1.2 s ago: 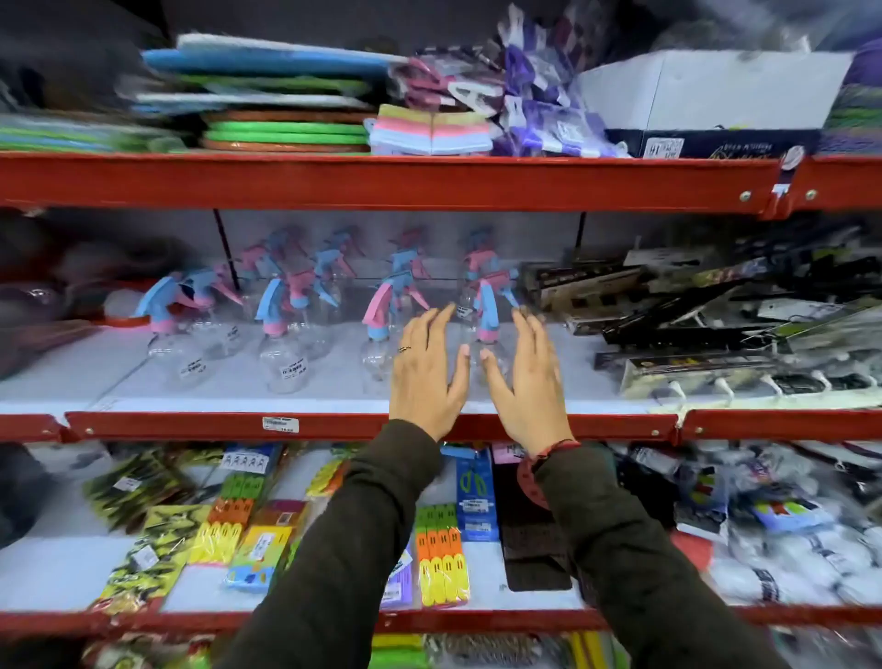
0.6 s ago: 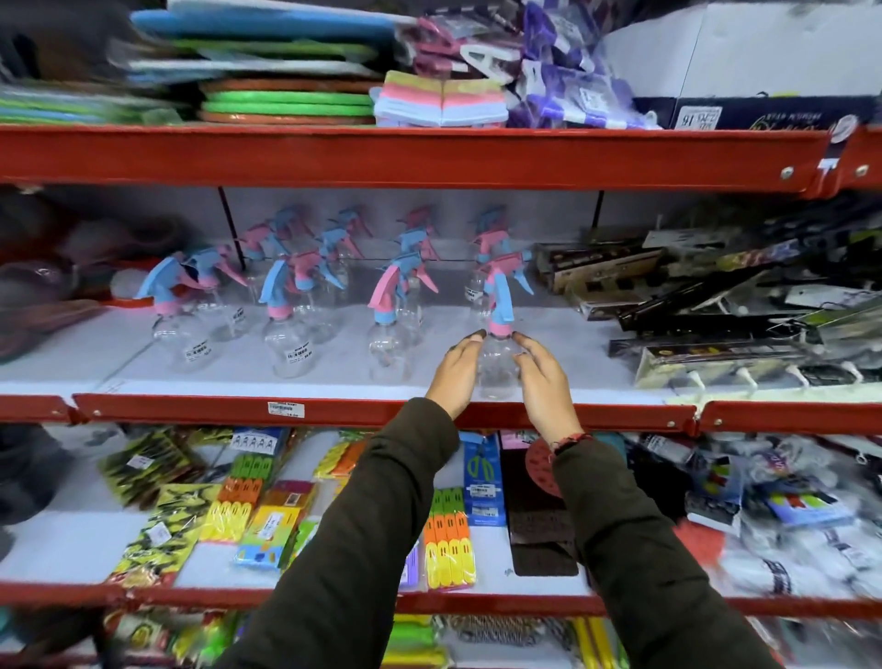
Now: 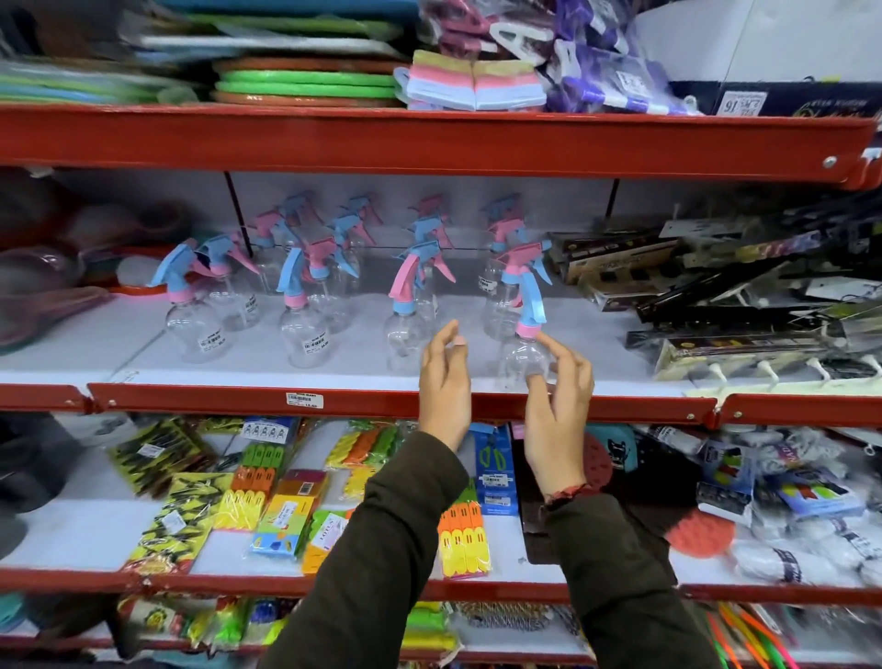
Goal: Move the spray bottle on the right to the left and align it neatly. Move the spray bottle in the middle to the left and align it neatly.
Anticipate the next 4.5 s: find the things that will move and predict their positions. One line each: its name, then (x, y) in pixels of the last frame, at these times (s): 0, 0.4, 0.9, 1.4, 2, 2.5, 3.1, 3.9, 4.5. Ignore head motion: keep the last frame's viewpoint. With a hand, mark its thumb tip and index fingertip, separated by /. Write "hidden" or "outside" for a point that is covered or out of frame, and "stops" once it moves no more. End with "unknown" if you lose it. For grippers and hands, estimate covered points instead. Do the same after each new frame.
clear spray bottle with pink head and blue collar: (404, 319) (400, 318) (404, 335) stops
clear spray bottle with blue head and pink collar: (300, 314) (300, 314) (300, 314) (300, 314) (296, 318) (279, 334) stops
clear spray bottle with blue head and pink collar: (190, 309) (190, 309) (190, 309) (190, 309) (190, 309) (190, 309) (186, 309) (168, 329) (160, 333)
left hand: (458, 341)/(460, 321) (374, 317)/(381, 309) (376, 330)/(400, 333) (314, 337)/(333, 326) (252, 302)/(283, 312) (230, 326)/(260, 321) (143, 292)/(183, 301) (95, 326)/(130, 326) (102, 320)/(145, 321)
right hand: (535, 375)/(533, 338) (426, 335)/(420, 314) (434, 354)/(421, 332) (393, 369)/(376, 340) (311, 332)/(304, 312) (300, 351)/(291, 323) (204, 320)/(202, 303) (181, 336)/(181, 319) (176, 352)/(176, 333)

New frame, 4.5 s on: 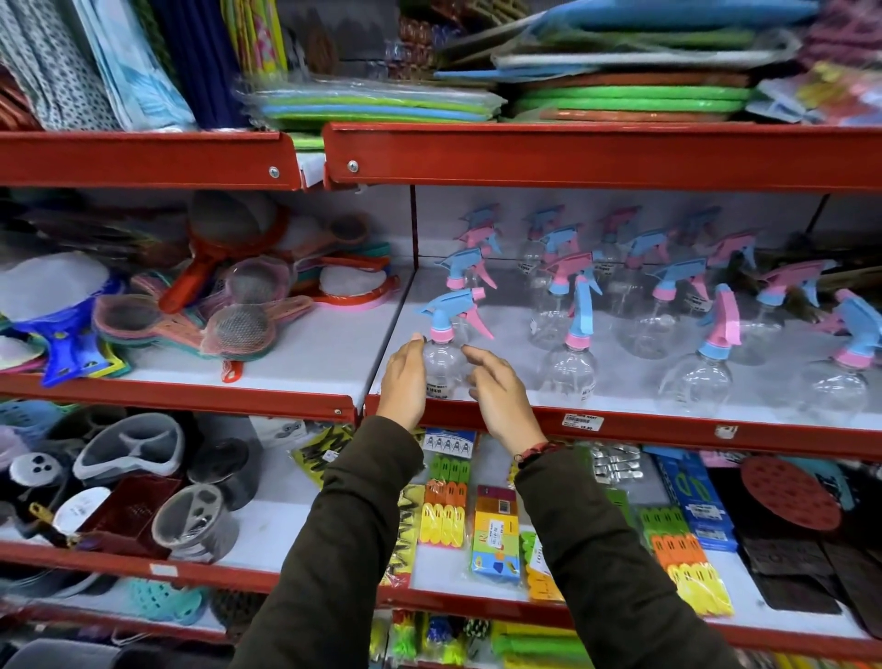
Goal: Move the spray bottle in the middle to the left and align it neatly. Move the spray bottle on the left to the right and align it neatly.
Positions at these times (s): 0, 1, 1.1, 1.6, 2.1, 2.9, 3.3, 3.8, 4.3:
left hand: (419, 335)/(429, 335) (571, 368)/(561, 356) (573, 363)/(558, 353) (554, 361)/(543, 350) (564, 364)/(545, 346) (716, 368)/(694, 358) (704, 365)/(683, 351) (726, 372)/(692, 353) outside/(843, 374)
right hand: (475, 368)/(460, 349) (600, 365)/(584, 346) (602, 371)/(587, 349) (609, 384)/(593, 358) (624, 388)/(608, 358) (754, 386)/(725, 357) (761, 392)/(738, 358) (793, 404)/(771, 366) outside/(861, 357)

